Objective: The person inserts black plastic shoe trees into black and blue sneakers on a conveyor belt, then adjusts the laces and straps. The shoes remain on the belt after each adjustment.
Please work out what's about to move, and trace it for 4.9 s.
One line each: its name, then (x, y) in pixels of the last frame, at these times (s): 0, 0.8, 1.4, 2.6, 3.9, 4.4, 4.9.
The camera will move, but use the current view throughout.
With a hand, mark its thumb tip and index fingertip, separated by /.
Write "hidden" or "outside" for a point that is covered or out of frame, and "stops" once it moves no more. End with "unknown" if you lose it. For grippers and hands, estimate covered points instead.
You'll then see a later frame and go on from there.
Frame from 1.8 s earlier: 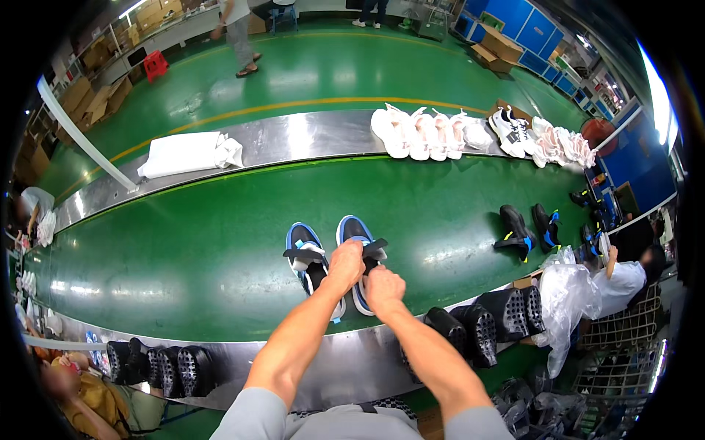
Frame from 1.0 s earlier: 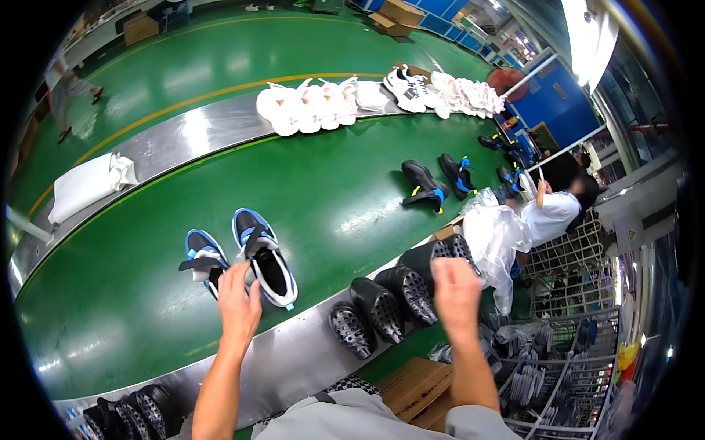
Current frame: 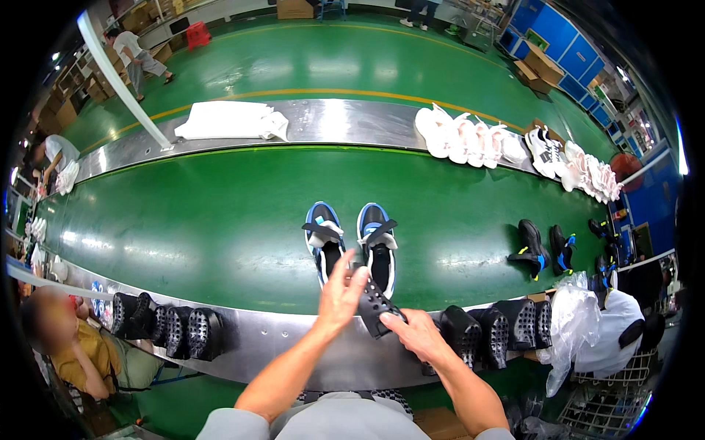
light blue and black sneaker with white sole: (325, 240) (332, 243) (333, 253) (320, 251) (289, 278) (281, 335) (277, 354)
light blue and black sneaker with white sole: (377, 246) (377, 246) (383, 242) (356, 241) stops
left hand: (366, 270)/(350, 253) (334, 249)/(337, 241) (323, 266)/(327, 244) (324, 278)/(327, 256) (285, 299)/(292, 274) (280, 319)/(303, 304) (284, 325)/(304, 318)
right hand: (383, 318)/(391, 330) (340, 261)/(342, 258) (395, 289)/(397, 281) (343, 251)/(337, 247) (321, 274)/(326, 268) (311, 321)/(318, 325) (299, 330)/(306, 336)

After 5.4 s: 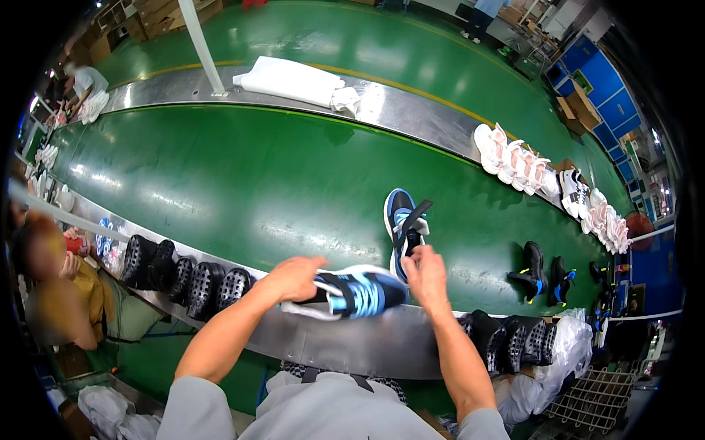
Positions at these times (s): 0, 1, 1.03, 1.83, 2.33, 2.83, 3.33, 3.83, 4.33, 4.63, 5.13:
light blue and black sneaker with white sole: (347, 294) (371, 228) (371, 228) (371, 228) (371, 228) (371, 228) (371, 228) (371, 228) (329, 215) (357, 219) (357, 219)
light blue and black sneaker with white sole: (405, 230) (400, 236) (398, 235) (407, 238) (388, 239) (389, 238) (411, 248) (405, 243) (367, 227) (382, 233) (382, 233)
left hand: (310, 286)/(325, 265) (367, 252)/(365, 240) (365, 256)/(365, 244) (378, 259)/(389, 245) (359, 269)/(362, 262) (369, 281)/(361, 274) (357, 273)/(351, 276) (369, 282)/(372, 269) (314, 231)/(302, 205) (328, 301)/(333, 287) (330, 329)/(339, 311)
right hand: (402, 264)/(413, 258) (383, 254)/(380, 247) (382, 254)/(380, 247) (380, 262)/(402, 246) (369, 269)/(374, 272) (400, 248)/(393, 258) (380, 256)/(376, 267) (377, 268)/(378, 278) (334, 252)/(351, 233) (374, 304)/(392, 289) (369, 334)/(384, 314)

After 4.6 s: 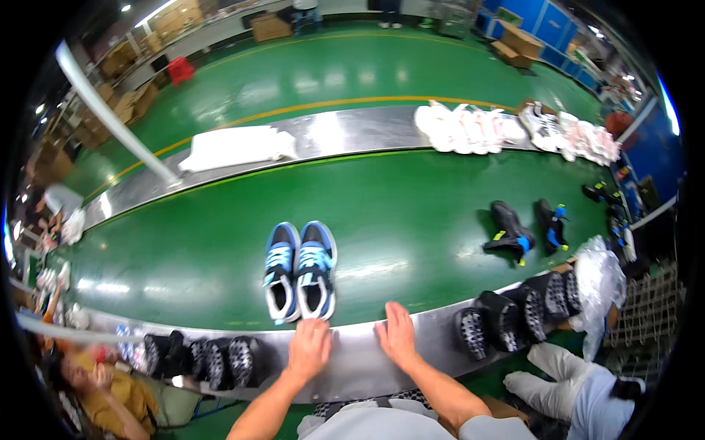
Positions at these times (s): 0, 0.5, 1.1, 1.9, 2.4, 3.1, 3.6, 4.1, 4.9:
left hand: (328, 339)/(327, 325) (347, 361)/(349, 342) stops
right hand: (376, 326)/(388, 305) (387, 353)/(394, 330) (387, 352)/(394, 329) unknown

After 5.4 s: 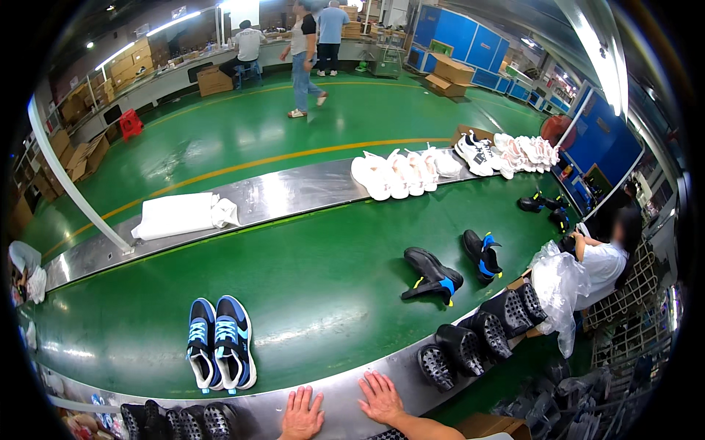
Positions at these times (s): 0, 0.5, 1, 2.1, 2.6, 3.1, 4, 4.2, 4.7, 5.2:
black sneaker with blue strap and yellow tabs: (433, 274) (433, 274) (433, 274) (433, 274) (433, 274) (433, 274) (432, 267) (434, 268) (432, 266) (416, 272)
black sneaker with blue strap and yellow tabs: (481, 255) (481, 255) (481, 255) (481, 255) (481, 255) (481, 255) (481, 255) (464, 250) (456, 253) (424, 256)

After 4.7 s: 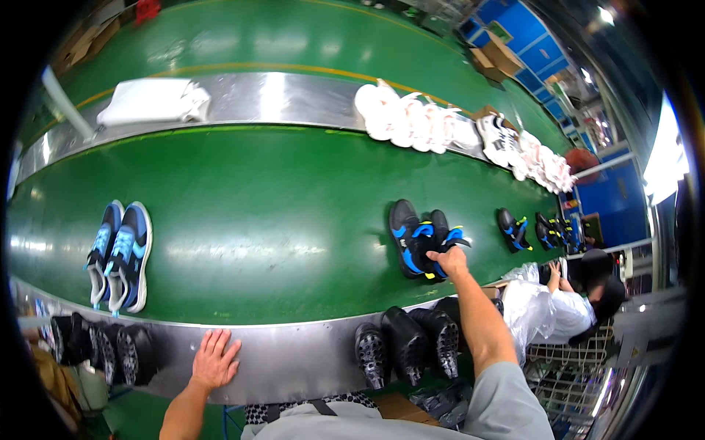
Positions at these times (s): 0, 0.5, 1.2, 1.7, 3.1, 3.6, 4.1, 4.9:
black sneaker with blue strap and yellow tabs: (411, 238) (389, 239) (287, 235) (287, 235) (287, 235) (287, 235) (280, 239) (283, 266)
black sneaker with blue strap and yellow tabs: (445, 239) (413, 223) (325, 241) (325, 241) (325, 241) (325, 241) (325, 241) (317, 257)
left hand: (236, 365)/(238, 345) (251, 363)/(254, 340) (255, 366)/(261, 345) (244, 364)/(248, 342) (262, 366)/(267, 347) (263, 356)/(262, 338) (292, 266)/(299, 258) (301, 223)/(303, 219)
right hand: (427, 255)/(447, 257) (407, 238)/(414, 239) outside outside (348, 406)/(345, 405) (356, 394)/(353, 393) (344, 405)/(346, 403) (324, 218)/(332, 211)

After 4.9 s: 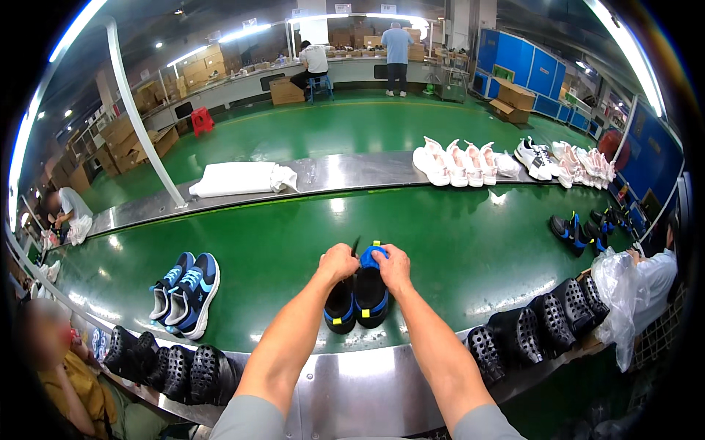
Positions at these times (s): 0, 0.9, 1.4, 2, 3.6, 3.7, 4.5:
black sneaker with blue strap and yellow tabs: (340, 295) (345, 282) (355, 318) stops
black sneaker with blue strap and yellow tabs: (372, 286) (369, 268) (359, 289) stops
black perforated plastic shoe tree: (486, 353) (486, 353) (486, 353) (488, 353) (517, 350) (513, 349) (366, 302)
left hand: (354, 263)/(356, 261) (353, 324)/(356, 312) (391, 354)/(393, 349) (446, 365)/(446, 354) (471, 342)/(470, 335) (468, 343)/(461, 328) (340, 269)/(310, 241)
right hand: (373, 253)/(379, 248) (367, 279)/(380, 261) (498, 383)/(520, 369) (494, 383)/(511, 370) (518, 388)/(531, 378) (514, 386)/(526, 377) (374, 311)/(387, 327)

